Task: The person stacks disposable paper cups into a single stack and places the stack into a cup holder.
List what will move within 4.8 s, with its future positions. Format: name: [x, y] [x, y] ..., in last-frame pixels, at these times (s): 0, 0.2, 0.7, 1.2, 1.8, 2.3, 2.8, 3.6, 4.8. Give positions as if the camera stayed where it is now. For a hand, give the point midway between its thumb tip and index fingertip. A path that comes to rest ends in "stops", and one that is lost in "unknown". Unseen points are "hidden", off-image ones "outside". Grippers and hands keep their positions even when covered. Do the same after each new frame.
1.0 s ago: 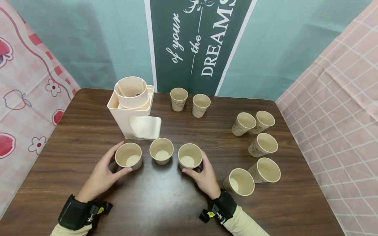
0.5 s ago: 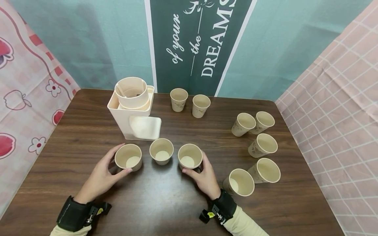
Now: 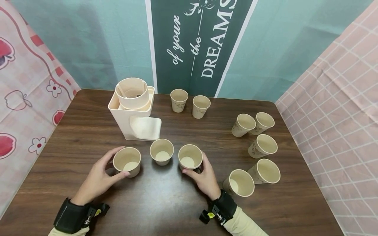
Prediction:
beige paper cup: [127, 161] [126, 161] [125, 159] [130, 156] [142, 148] [145, 142] [165, 136] [189, 140] [191, 154]
left hand: [129, 161] [127, 160] [125, 158] [131, 155] [143, 149] [146, 142] [167, 136] [193, 139] [195, 154]

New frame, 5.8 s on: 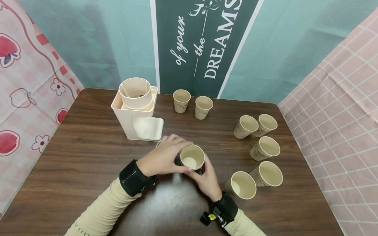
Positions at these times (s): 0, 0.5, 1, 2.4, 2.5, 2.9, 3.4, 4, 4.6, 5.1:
beige paper cup: hidden hidden hidden [167, 150] [167, 150] [166, 151] [165, 150] [163, 146] [165, 141] [175, 139]
left hand: [195, 158] [194, 158] [194, 153] [171, 151] [171, 151] [171, 151] [169, 149] [167, 143] [169, 138] [180, 138]

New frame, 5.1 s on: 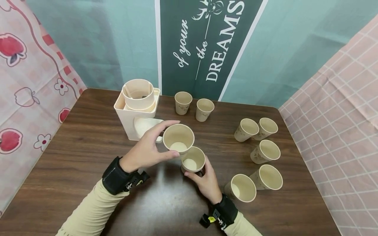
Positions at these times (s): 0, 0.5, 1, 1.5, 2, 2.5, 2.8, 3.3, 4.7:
beige paper cup: [178, 140] [190, 145] [197, 149] [195, 152] [194, 153] [194, 155] [194, 156] [193, 157] [193, 159]
left hand: [182, 139] [194, 144] [202, 148] [199, 150] [198, 153] [198, 155] [198, 155] [197, 157] [196, 159]

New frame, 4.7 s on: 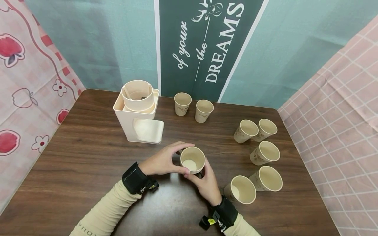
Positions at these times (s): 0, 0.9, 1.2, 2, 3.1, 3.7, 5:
beige paper cup: [240, 189] [240, 189] [240, 189] [240, 189] [240, 189] [241, 189] [240, 179]

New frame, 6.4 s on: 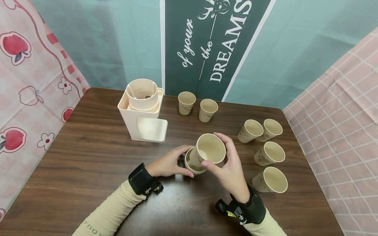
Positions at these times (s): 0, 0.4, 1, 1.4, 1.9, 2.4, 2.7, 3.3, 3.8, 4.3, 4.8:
beige paper cup: [209, 150] [205, 152] [201, 157] [199, 159] stops
right hand: [213, 149] [209, 151] [202, 157] [200, 158] [201, 159] [201, 159] [202, 159] [203, 160] [220, 159] [260, 164] [286, 173]

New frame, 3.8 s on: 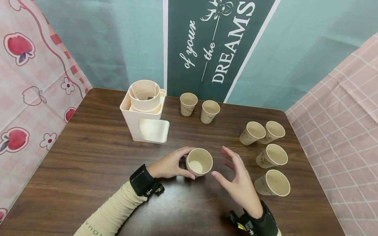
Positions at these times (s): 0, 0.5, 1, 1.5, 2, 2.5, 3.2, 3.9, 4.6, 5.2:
beige paper cup: [273, 183] [273, 183] [273, 183] [273, 182] [273, 182] [273, 180] [268, 165] [243, 153] [216, 151] [206, 156]
right hand: [222, 161] [262, 167] [289, 176] [286, 182] [283, 184] [284, 182] [280, 165] [253, 153] [222, 151] [211, 155]

